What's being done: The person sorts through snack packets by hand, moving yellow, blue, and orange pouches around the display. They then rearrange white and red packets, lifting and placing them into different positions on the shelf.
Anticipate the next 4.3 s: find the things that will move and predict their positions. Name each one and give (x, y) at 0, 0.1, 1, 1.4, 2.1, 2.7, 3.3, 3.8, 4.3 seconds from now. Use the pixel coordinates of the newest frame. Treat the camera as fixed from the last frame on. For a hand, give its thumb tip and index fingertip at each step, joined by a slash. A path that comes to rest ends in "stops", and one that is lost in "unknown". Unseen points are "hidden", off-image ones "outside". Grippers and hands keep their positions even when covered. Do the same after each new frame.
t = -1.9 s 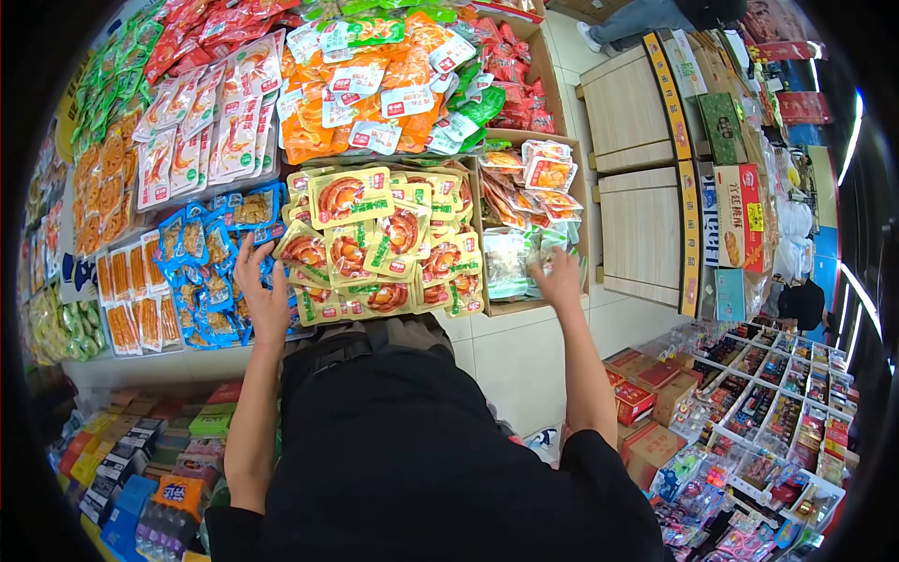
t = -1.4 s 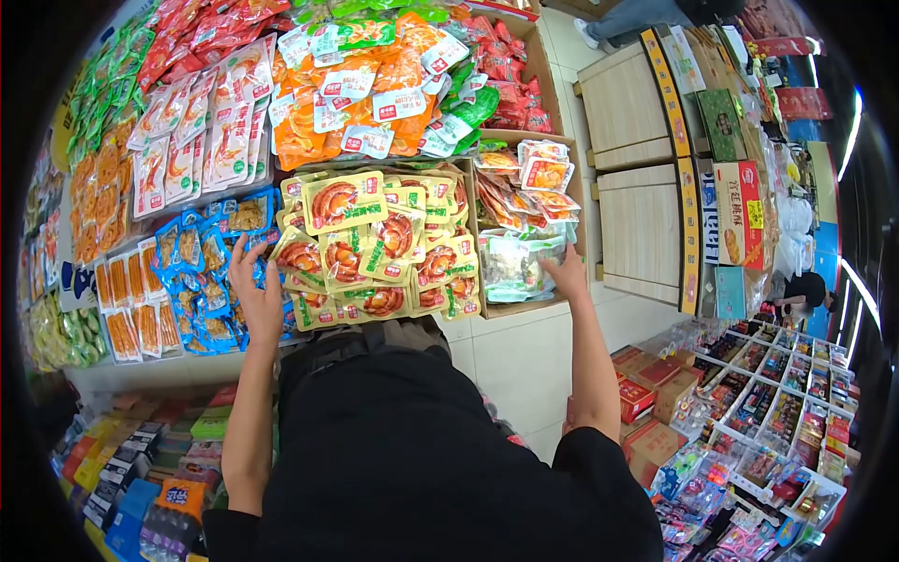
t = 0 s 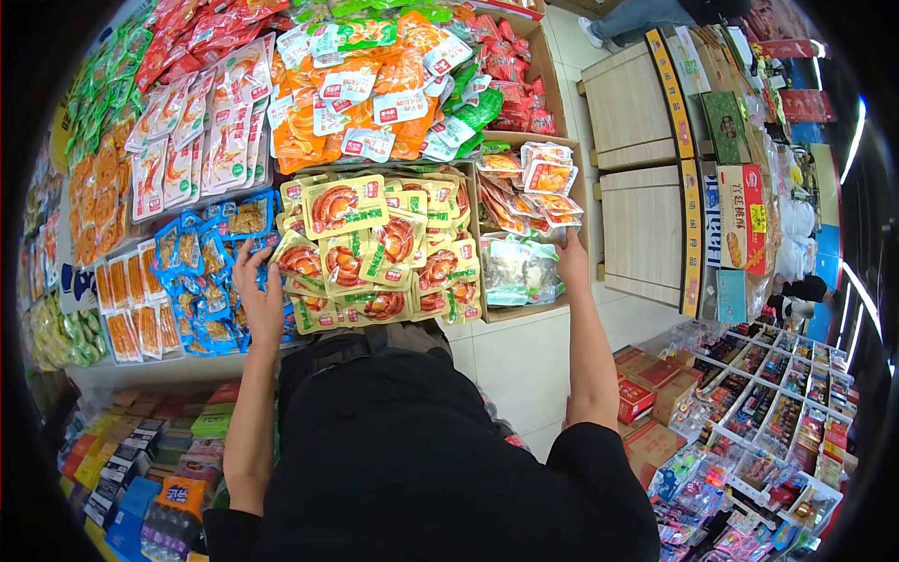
green-edged clear peanut packet: hidden hidden hidden hidden hidden hidden (575, 208) (542, 141) outside
right hand: (554, 245)/(564, 229) (551, 245)/(560, 227) (569, 266)/(574, 267) (503, 233)/(500, 219) (489, 237)/(495, 232) (494, 221)/(494, 225) (591, 219)/(584, 216) (559, 146)/(550, 133) outside

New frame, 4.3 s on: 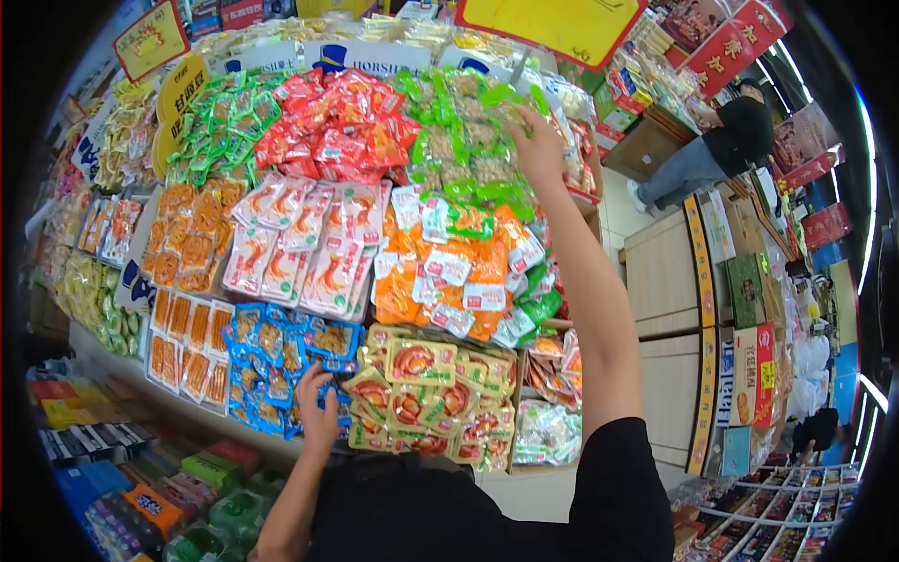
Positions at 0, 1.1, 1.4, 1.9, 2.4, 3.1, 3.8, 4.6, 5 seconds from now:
green-edged clear peanut packet: (545, 331) (545, 331) (541, 331) (562, 331) (504, 369) (422, 149) (436, 151) hidden hidden
left hand: (331, 394)/(329, 378) (411, 398)/(416, 387) (471, 416)/(490, 397) (475, 412)/(489, 389) (494, 367)/(495, 356) (422, 151)/(417, 148) (465, 175)/(451, 154) (283, 425)/(265, 410) (380, 413)/(360, 378)
right hand: (514, 127)/(514, 109) (546, 374)/(543, 376) (554, 338)/(552, 330) (574, 345)/(576, 338) (523, 374)/(525, 355) (495, 286)/(492, 267) (520, 283)/(511, 277) (423, 394)/(417, 358) (426, 389)/(421, 357)

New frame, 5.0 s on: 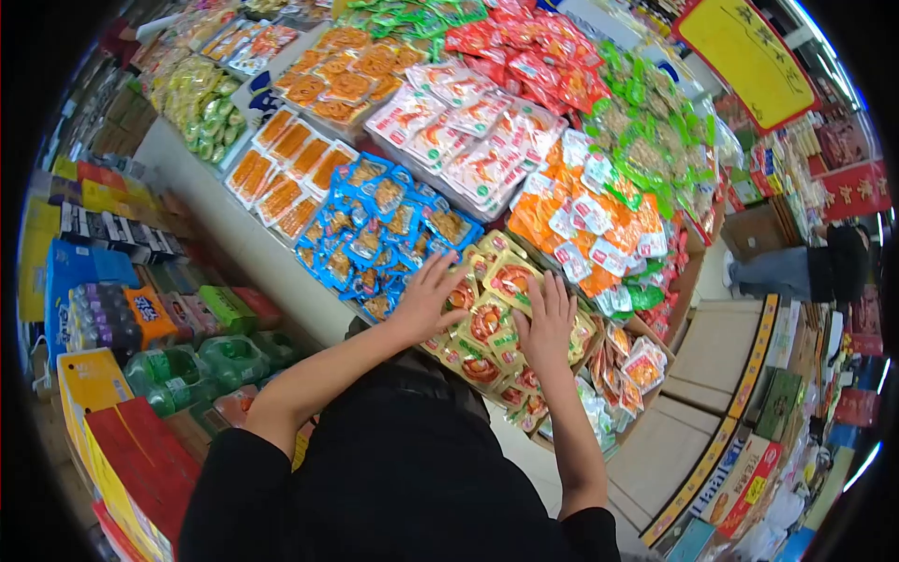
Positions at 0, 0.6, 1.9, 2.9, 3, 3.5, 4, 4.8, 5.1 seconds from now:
stack of white and red snack packets: (449, 83) (449, 83) (449, 83) (449, 83) (449, 83) (449, 83) (449, 83) (452, 83) (473, 99)
left hand: (462, 314)/(465, 269) (456, 299)/(457, 260) (473, 284)/(483, 261) (373, 271)/(381, 255) (355, 262)/(363, 247) (312, 241)/(323, 236) (302, 213)/(312, 209) (394, 78)/(400, 64) (441, 73)/(436, 64)
right hand: (518, 312)/(534, 279) (530, 328)/(543, 301) (488, 324)/(507, 286) (489, 321)/(508, 286) (491, 320)/(511, 287) (483, 312)/(510, 286) (447, 222)/(475, 190) (470, 122)/(494, 120) (480, 115)/(501, 114)

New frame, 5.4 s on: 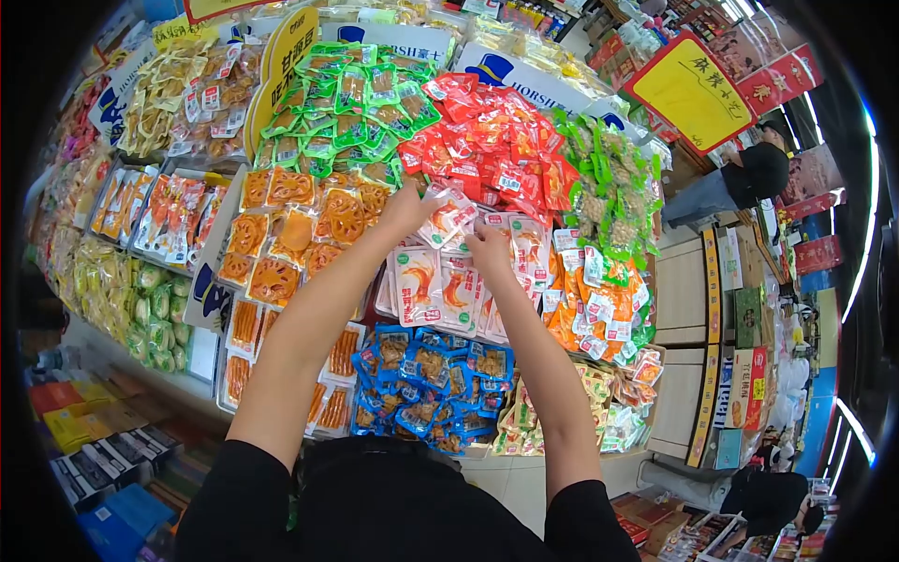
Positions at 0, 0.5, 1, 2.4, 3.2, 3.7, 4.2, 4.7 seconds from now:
stack of white and red snack packets: (445, 218) (453, 221) (468, 236) (385, 298) (396, 282) (391, 291) (406, 282) (419, 275)
small bunch of white and red snack packets: (459, 292) (459, 292) (459, 292) hidden hidden (453, 294) (461, 294) (477, 301)
left hand: (440, 202)/(417, 190) (448, 211)/(433, 204) (465, 233)/(460, 216) (383, 289)/(378, 279) (390, 273)/(387, 262) (390, 277)/(379, 257) unknown
right hand: (467, 235)/(467, 228) (463, 236)/(462, 219) (474, 236)/(468, 229) (415, 281)/(441, 269) (433, 270)/(426, 266) (451, 299)/(472, 274) (458, 293)/(494, 264) (482, 302)/(490, 275)

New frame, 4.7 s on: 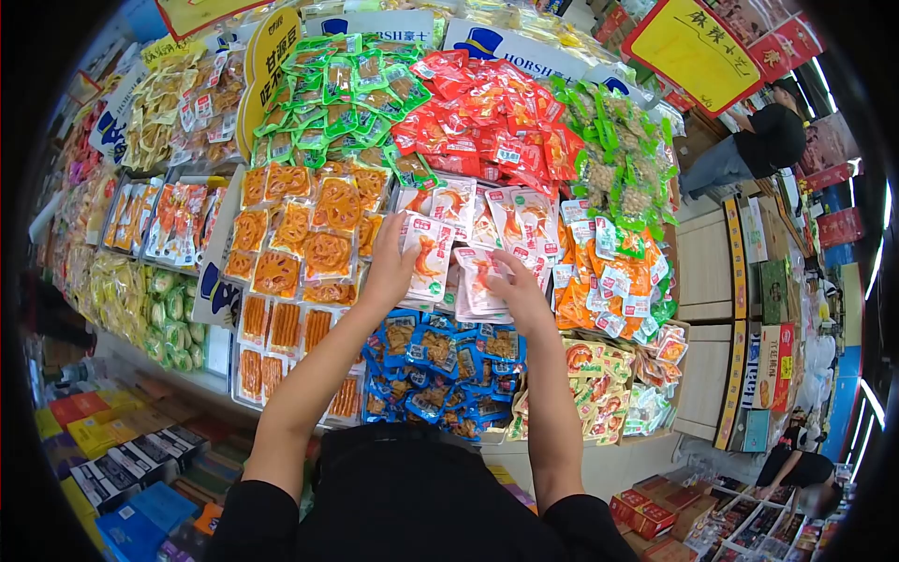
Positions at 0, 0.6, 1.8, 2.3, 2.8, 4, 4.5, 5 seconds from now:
small bunch of white and red snack packets: (482, 280) (521, 282) (517, 281) (530, 292) (518, 287) (463, 269) (466, 263) (481, 272)
left hand: (414, 247)/(398, 213) (400, 228)/(394, 207) (440, 283)/(450, 234) (444, 283)/(442, 227) (441, 285)/(443, 230) (437, 277)/(439, 229) (446, 277)/(442, 228) (447, 284)/(437, 229)
right hand: (485, 280)/(494, 252) (419, 262)/(457, 226) (503, 297)/(539, 265) (455, 288)/(479, 257) (511, 289)/(549, 269) (479, 266)/(480, 270) (475, 266)/(486, 273) (519, 235)/(555, 220)

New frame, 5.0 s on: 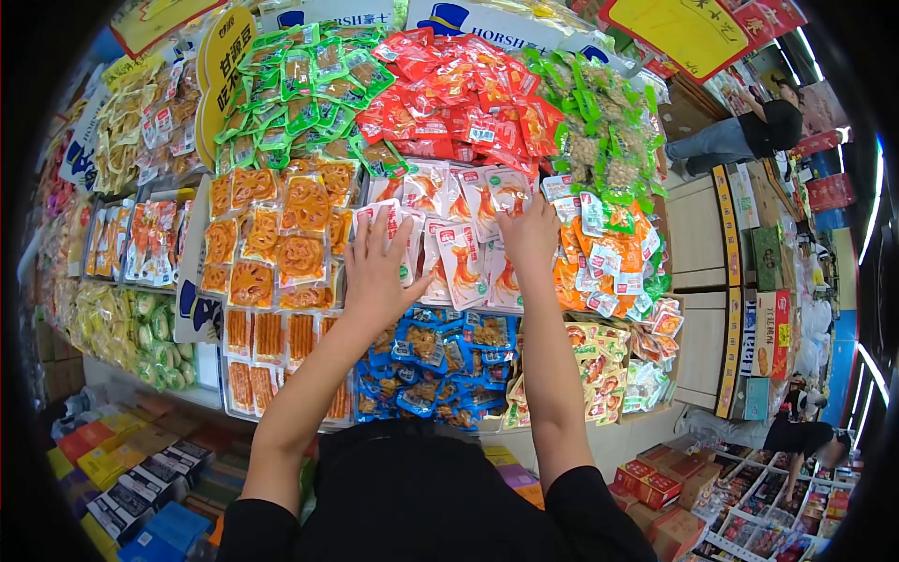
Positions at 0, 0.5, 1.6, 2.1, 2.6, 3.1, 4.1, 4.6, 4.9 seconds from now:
bunch of white and red snack packets: (499, 201) (492, 200) (477, 199) (528, 247) (514, 271) (516, 266) (502, 256) stops
white and red snack packet: hidden hidden hidden (468, 192) (468, 192) (468, 192) (468, 192) (456, 187) (433, 139)
left hand: (425, 278)/(409, 221) (436, 286)/(429, 230) (441, 281)/(437, 248) (457, 299)/(447, 246) (461, 311)/(472, 252) (443, 297)/(469, 267) (409, 255)/(388, 212) (401, 255)/(369, 211) (401, 258)/(372, 213)
right hand: (500, 218)/(537, 199) (487, 209)/(528, 192) (486, 202)/(496, 198) (539, 252)/(545, 244) (513, 288)/(542, 285) (493, 292)/(507, 247) (523, 217)/(527, 223) (430, 186)/(443, 188) (450, 154)/(455, 155)

